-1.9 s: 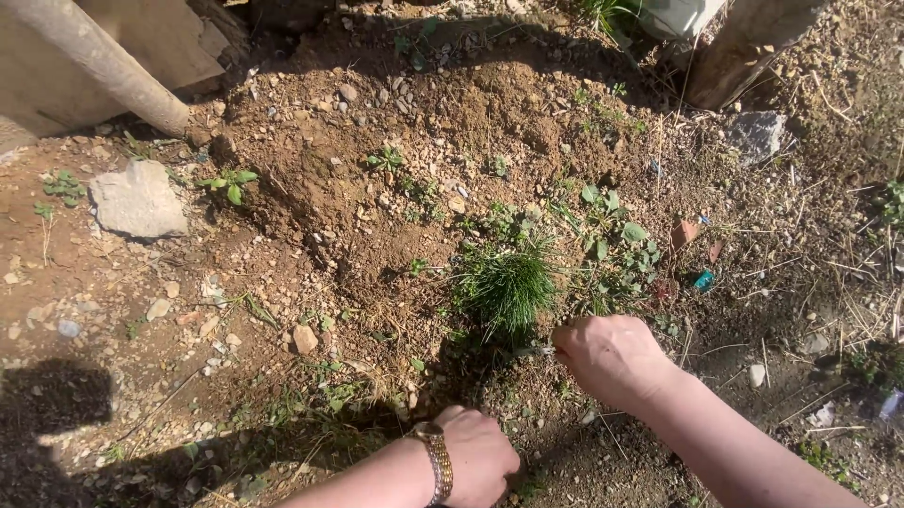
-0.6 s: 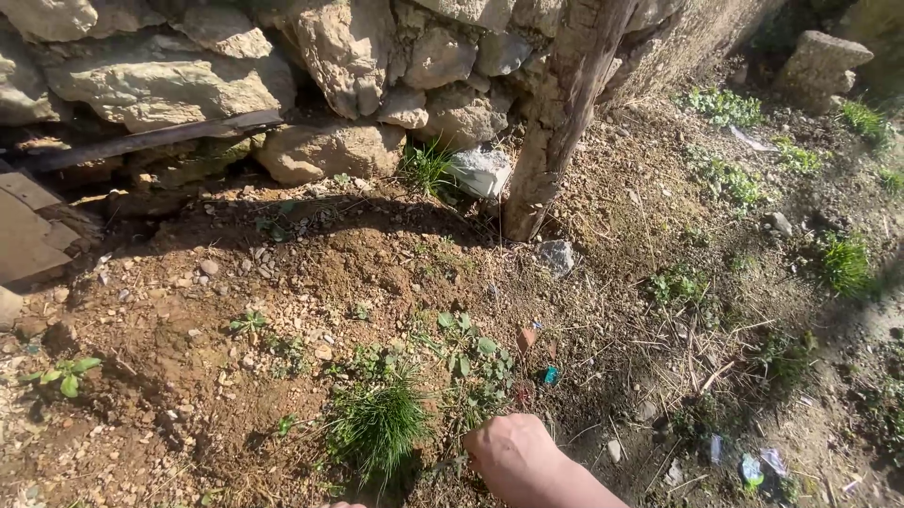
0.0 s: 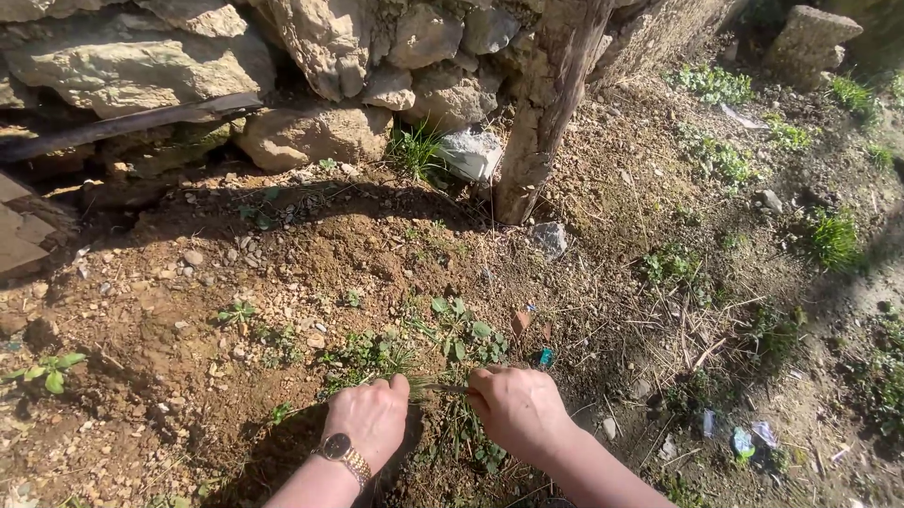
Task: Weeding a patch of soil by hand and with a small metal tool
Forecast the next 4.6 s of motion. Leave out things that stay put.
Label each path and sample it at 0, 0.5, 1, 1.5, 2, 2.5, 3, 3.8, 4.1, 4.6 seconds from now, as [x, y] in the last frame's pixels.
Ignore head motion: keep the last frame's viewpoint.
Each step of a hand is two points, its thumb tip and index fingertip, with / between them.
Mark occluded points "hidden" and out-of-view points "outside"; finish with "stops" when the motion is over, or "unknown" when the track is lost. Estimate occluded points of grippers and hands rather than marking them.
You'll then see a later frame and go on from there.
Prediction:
small red-handled knife: [463, 389] [449, 383] [419, 400] [445, 463] [398, 400] [404, 379] [416, 380] outside outside [467, 454]
dense tuft of green grass: [410, 391] [393, 383] [383, 382] [381, 413] [368, 402] [372, 400] [361, 395] outside [396, 493] [419, 501]
left hand: [399, 391]/[386, 402] [388, 401]/[387, 412] [392, 401]/[382, 401] [357, 485]/[344, 476] [372, 430]/[371, 443] [377, 423]/[385, 433] [371, 456]/[369, 470] outside outside [351, 472]/[337, 469]
right hand: [475, 384]/[485, 401] [456, 387]/[468, 403] [425, 398]/[428, 401] [460, 463]/[468, 472] [389, 414]/[415, 430] [384, 401]/[387, 417] [386, 409]/[416, 423] outside outside/[446, 506] [452, 473]/[451, 453]

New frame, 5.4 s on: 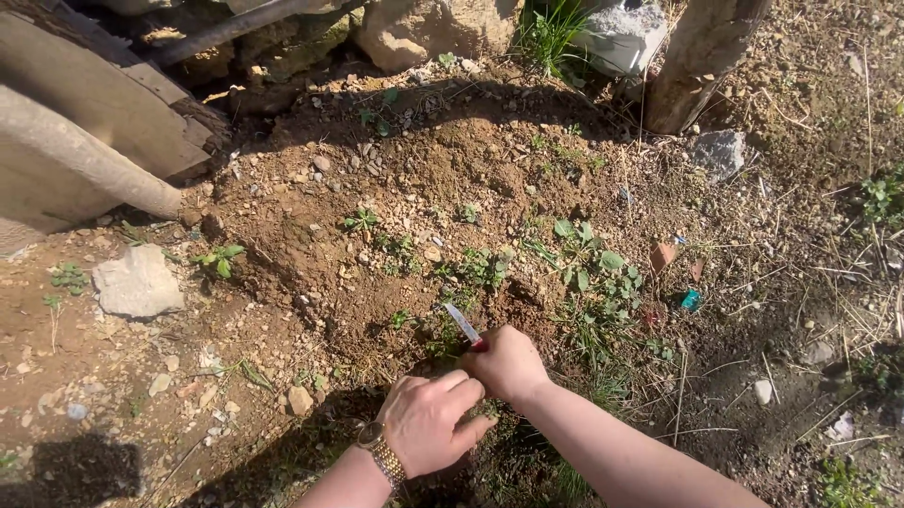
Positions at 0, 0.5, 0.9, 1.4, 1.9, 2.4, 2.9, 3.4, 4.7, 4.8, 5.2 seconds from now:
small red-handled knife: [470, 333] [457, 341] [516, 431] [544, 372] [553, 359] [536, 342] [541, 338] [555, 340] [547, 358] stops
fine-leaved green weed clump: [455, 353] [472, 345] [511, 433] hidden hidden hidden hidden hidden hidden hidden hidden
small wispy green weed: [456, 299] [456, 299] [456, 299] [463, 302] [470, 305] [469, 314] [458, 286] hidden hidden hidden hidden
left hand: [487, 410]/[470, 399] [425, 327]/[424, 311] [464, 325]/[442, 292] [491, 296]/[463, 274] [464, 311]/[462, 297] [486, 331]/[455, 305] [466, 296]/[457, 312] [502, 470]/[499, 446] [490, 390]/[503, 375] [488, 387]/[503, 379] [499, 383]/[488, 395]
right hand: [465, 360]/[468, 367] [471, 348]/[486, 350] [515, 449]/[510, 422] [517, 387]/[519, 378] [529, 376]/[525, 368] [518, 361]/[523, 332] [517, 358]/[518, 358] [526, 355]/[524, 347] [540, 372]/[551, 367] [537, 371]/[552, 375] [540, 373]/[559, 379]

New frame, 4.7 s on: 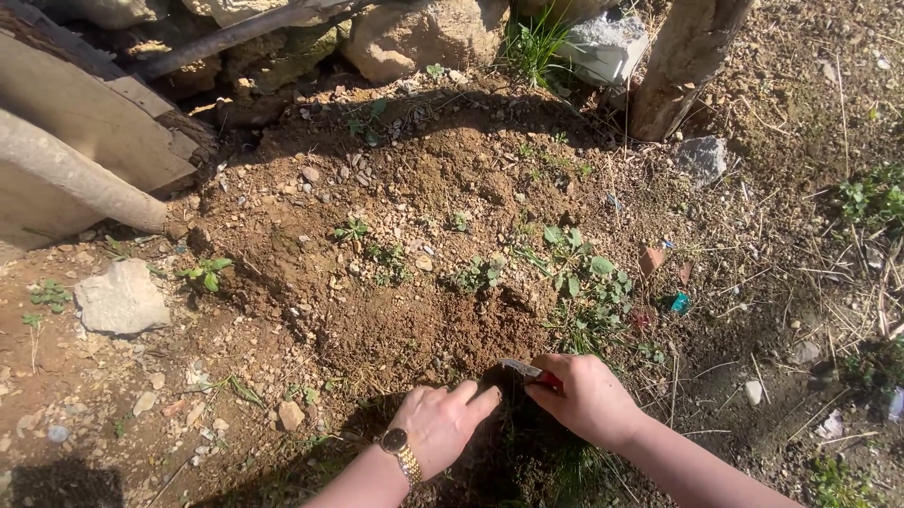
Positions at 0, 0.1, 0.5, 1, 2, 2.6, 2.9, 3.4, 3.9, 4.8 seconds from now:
small red-handled knife: [533, 374] [526, 372] [529, 373] [541, 370] [530, 363] [534, 300] [489, 256] [488, 281] [560, 269] [530, 246]
left hand: [476, 408]/[490, 392] [475, 405]/[490, 396] [486, 400]/[475, 413] [464, 419]/[477, 409] [480, 279]/[467, 273] [473, 360]/[482, 362] [446, 289]/[454, 282] [464, 299]/[467, 306] [458, 321]/[449, 307] [496, 327]/[487, 330]
right hand: [526, 388]/[537, 382] [523, 388]/[538, 391] [526, 389]/[545, 395] [530, 386]/[545, 392] [518, 380]/[512, 360] [520, 316]/[520, 289] [484, 281]/[489, 263] [482, 312]/[487, 301] [536, 295]/[539, 280] [516, 264]/[520, 260]

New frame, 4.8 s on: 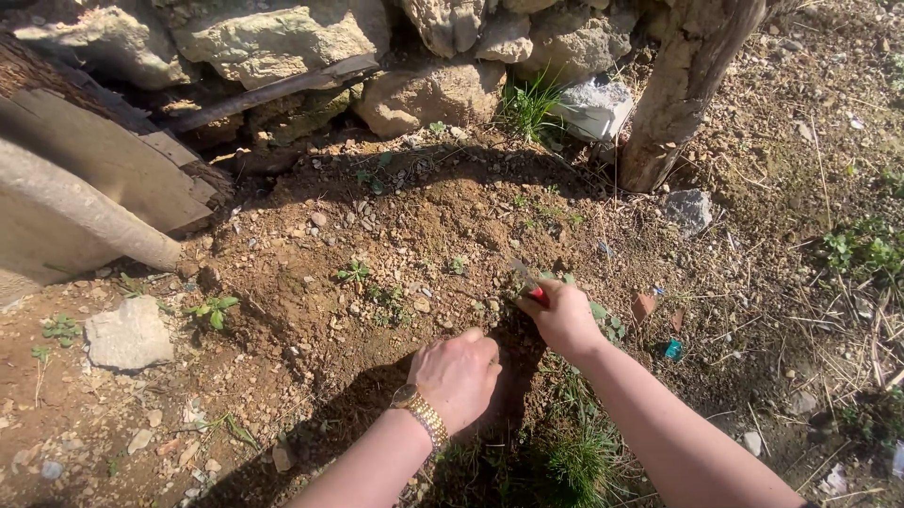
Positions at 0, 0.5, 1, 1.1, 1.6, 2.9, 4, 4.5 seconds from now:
small red-handled knife: [533, 288] [550, 469] [552, 447] [552, 446] [550, 445] [536, 441] [450, 250] [549, 411]
light-green broad-leaved seedling: [213, 309] [213, 309] [224, 300] [239, 304] [325, 321] hidden hidden hidden
left hand: [499, 367]/[490, 370] [304, 327]/[279, 321] [238, 300]/[224, 312] [225, 297]/[222, 317] [325, 318]/[324, 339] [389, 299]/[375, 287] [355, 277]/[351, 272] [427, 442]/[407, 449]
right hand: [518, 306]/[523, 302] [536, 471]/[515, 449] [545, 457]/[522, 436] [545, 457]/[526, 432] [537, 457]/[528, 438] [523, 456]/[513, 436] [463, 266]/[468, 263] [537, 422]/[544, 410]

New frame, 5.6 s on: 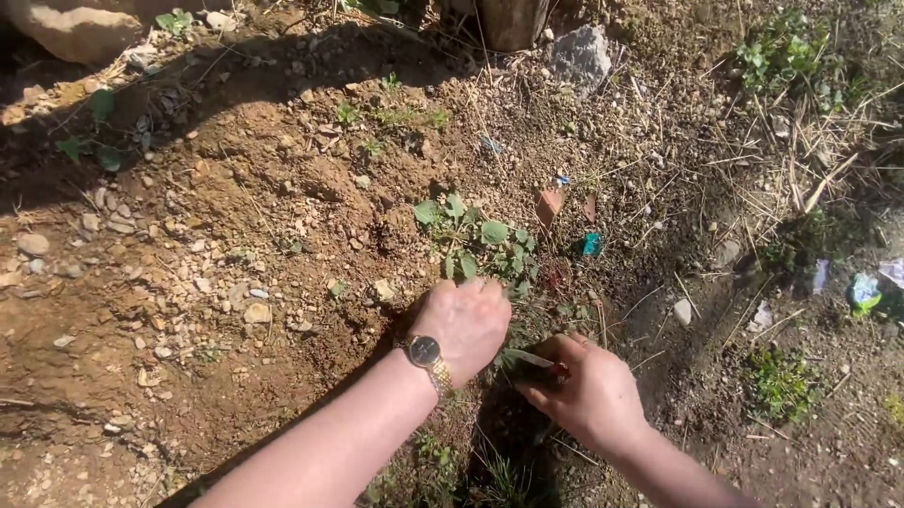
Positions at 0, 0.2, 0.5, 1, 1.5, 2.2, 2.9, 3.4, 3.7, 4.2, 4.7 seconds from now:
small red-handled knife: [545, 364] [527, 389] [517, 415] [684, 427] [793, 408] [676, 396] [594, 373] [603, 374] [613, 376] [495, 332] [458, 343]
round-leaved weed cluster: [475, 240] [475, 240] [475, 240] [478, 235] [459, 234] [460, 236] [447, 233] [465, 249] [477, 268] [473, 277] [462, 282]
left hand: [499, 318]/[485, 323] [488, 312]/[478, 326] [462, 342]/[465, 365] [520, 317]/[498, 253] [506, 293]/[488, 303] [517, 285]/[506, 278] [445, 265]/[434, 252] [453, 262]/[432, 278] [449, 252]/[448, 247] [456, 254]/[442, 265] [448, 288]/[418, 295]
right hand: [519, 388]/[539, 351] [515, 383]/[532, 362] [515, 416]/[510, 404] [664, 447]/[656, 422] [790, 417]/[770, 400] [665, 405]/[652, 388] [585, 384]/[578, 369] [596, 385]/[588, 370] [607, 391]/[597, 374] [493, 338]/[498, 314] [470, 332]/[484, 339]

